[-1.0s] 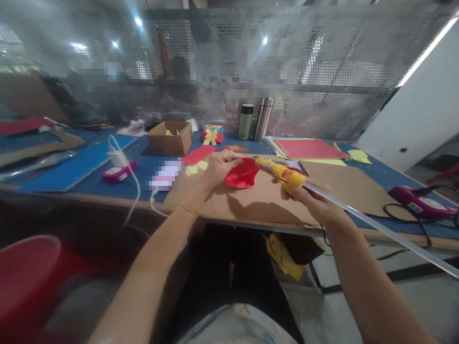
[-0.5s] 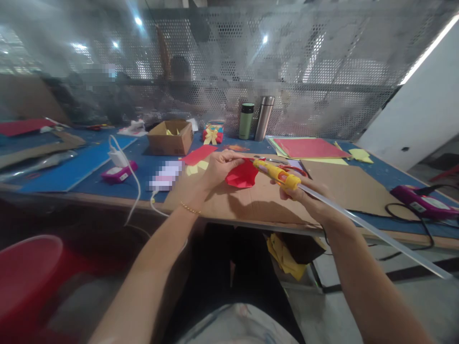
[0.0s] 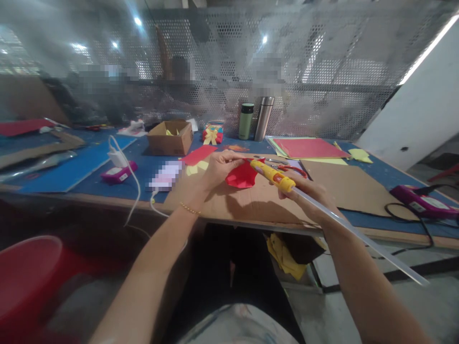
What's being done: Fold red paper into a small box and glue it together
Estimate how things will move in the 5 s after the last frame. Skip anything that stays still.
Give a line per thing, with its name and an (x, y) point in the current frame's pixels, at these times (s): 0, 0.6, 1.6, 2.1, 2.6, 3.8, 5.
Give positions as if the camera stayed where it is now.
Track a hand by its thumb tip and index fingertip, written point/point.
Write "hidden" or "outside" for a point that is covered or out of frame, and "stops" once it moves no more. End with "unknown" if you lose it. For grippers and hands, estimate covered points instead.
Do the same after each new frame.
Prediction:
yellow hot glue gun: (275, 178) (275, 178) (276, 177) (279, 176) (289, 172) hidden (337, 183)
left hand: (246, 161)/(247, 161) (246, 161)/(246, 162) (247, 161)/(247, 162) (247, 161)/(247, 162) (243, 158)/(242, 158) (243, 158)/(238, 159) (240, 155)/(238, 157)
right hand: (283, 187)/(278, 194) (281, 189)/(271, 185) (282, 185)/(283, 196) (282, 185)/(287, 198) (292, 183)/(289, 195) unknown

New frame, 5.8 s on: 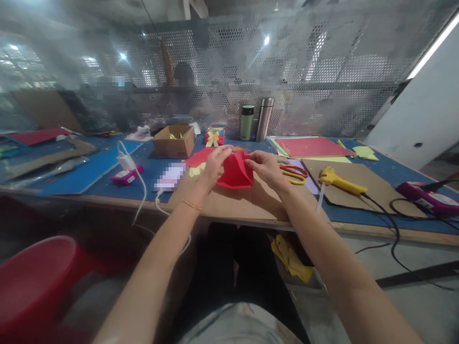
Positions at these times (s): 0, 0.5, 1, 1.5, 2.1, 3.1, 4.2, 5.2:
folded red paper box: (235, 171) (243, 159) (238, 165) (236, 164) (239, 159) (244, 162) stops
left hand: (235, 150)/(234, 150) (244, 156)/(235, 159) (241, 160)/(237, 161) (240, 159)/(232, 167) (235, 155)/(233, 152) (241, 160)/(241, 164) stops
right hand: (242, 161)/(246, 163) (249, 151)/(251, 155) (242, 160)/(241, 148) (241, 163)/(246, 165) (242, 160)/(245, 163) (247, 160)/(248, 165) stops

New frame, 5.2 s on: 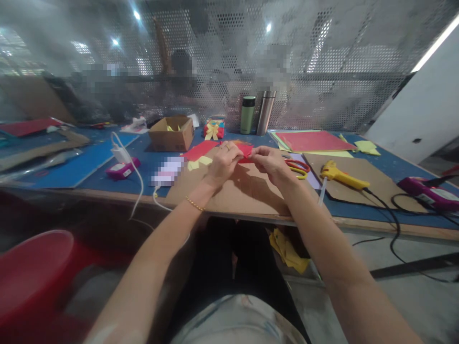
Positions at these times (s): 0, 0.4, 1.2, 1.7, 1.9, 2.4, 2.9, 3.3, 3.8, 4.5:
folded red paper box: (244, 152) (243, 155) (244, 157) (244, 164) (244, 166) (246, 169) (243, 164) (242, 164) (241, 164) (252, 153)
left hand: (242, 154)/(242, 159) (241, 154)/(240, 159) (242, 152)/(243, 153) (240, 147)/(243, 148) (242, 149)/(243, 150) (245, 151)/(248, 153) (241, 146)/(243, 147) (241, 146)/(241, 150) (240, 145)/(240, 151) (250, 137)/(254, 137)
right hand: (246, 157)/(252, 158) (246, 154)/(249, 156) (245, 152)/(246, 155) (246, 146)/(243, 147) (248, 147)/(244, 150) (246, 145)/(245, 151) (250, 145)/(241, 142) (249, 147)/(238, 143) (246, 150)/(236, 145) (262, 142)/(254, 140)

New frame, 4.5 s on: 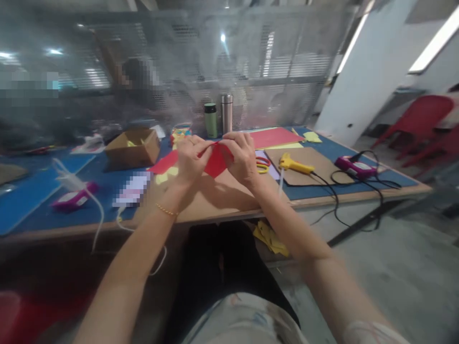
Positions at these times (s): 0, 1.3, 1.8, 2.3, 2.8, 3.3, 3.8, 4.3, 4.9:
folded red paper box: (217, 160) (211, 162) stops
yellow hot glue gun: (293, 164) (281, 148) (232, 147) (233, 150) (233, 150) (234, 149) (234, 148) (236, 146) (242, 142)
left hand: (212, 146)/(216, 145) (205, 150)/(207, 149) (199, 149)/(201, 147) (201, 150)/(205, 149) (203, 151)/(205, 150) (203, 151)/(206, 149) (203, 151)/(206, 149) (203, 151)/(206, 149) (198, 147)/(200, 145)
right hand: (223, 149)/(216, 148) (280, 150)/(275, 157) (236, 152)/(230, 161) (236, 153)/(234, 165) (237, 153)/(235, 166) (238, 152)/(235, 165) (239, 152)/(235, 164) (240, 150)/(236, 163) (248, 146)/(245, 159)

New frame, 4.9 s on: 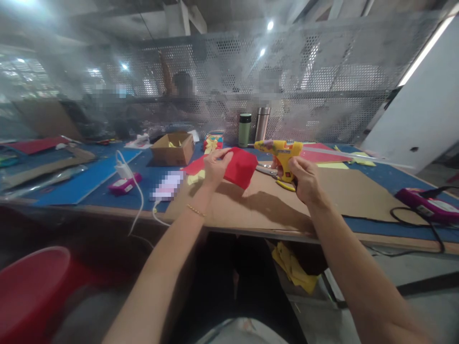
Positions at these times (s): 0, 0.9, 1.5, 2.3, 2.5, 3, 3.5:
folded red paper box: (241, 167) (241, 164) (242, 153) (245, 185) (249, 189) (248, 192) (248, 195)
yellow hot glue gun: (284, 154) (330, 181) (335, 185) stops
left hand: (231, 152)/(234, 151) (232, 150)/(233, 151) (244, 161)/(246, 158) (244, 171)/(243, 170) (243, 174)/(240, 175) (247, 177)/(244, 178) (244, 186)/(245, 185)
right hand: (289, 159)/(281, 172) (328, 184)/(335, 185) (238, 149)/(244, 164) (256, 176)/(261, 181) (253, 177)/(261, 180) (251, 178)/(258, 181) (254, 183)/(254, 186)

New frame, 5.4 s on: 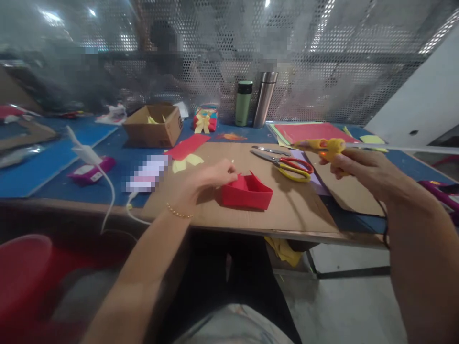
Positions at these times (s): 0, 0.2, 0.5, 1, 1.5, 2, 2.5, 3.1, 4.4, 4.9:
yellow hot glue gun: (328, 149) (290, 155) (269, 167) (264, 171) (263, 171) (262, 170) stops
right hand: (325, 156)/(327, 170) (297, 160)/(302, 176) (276, 170)/(287, 184) (269, 176)/(276, 185) (270, 173)/(273, 184) (270, 172)/(266, 179) (271, 171)/(271, 180) (269, 169)/(274, 181) stops

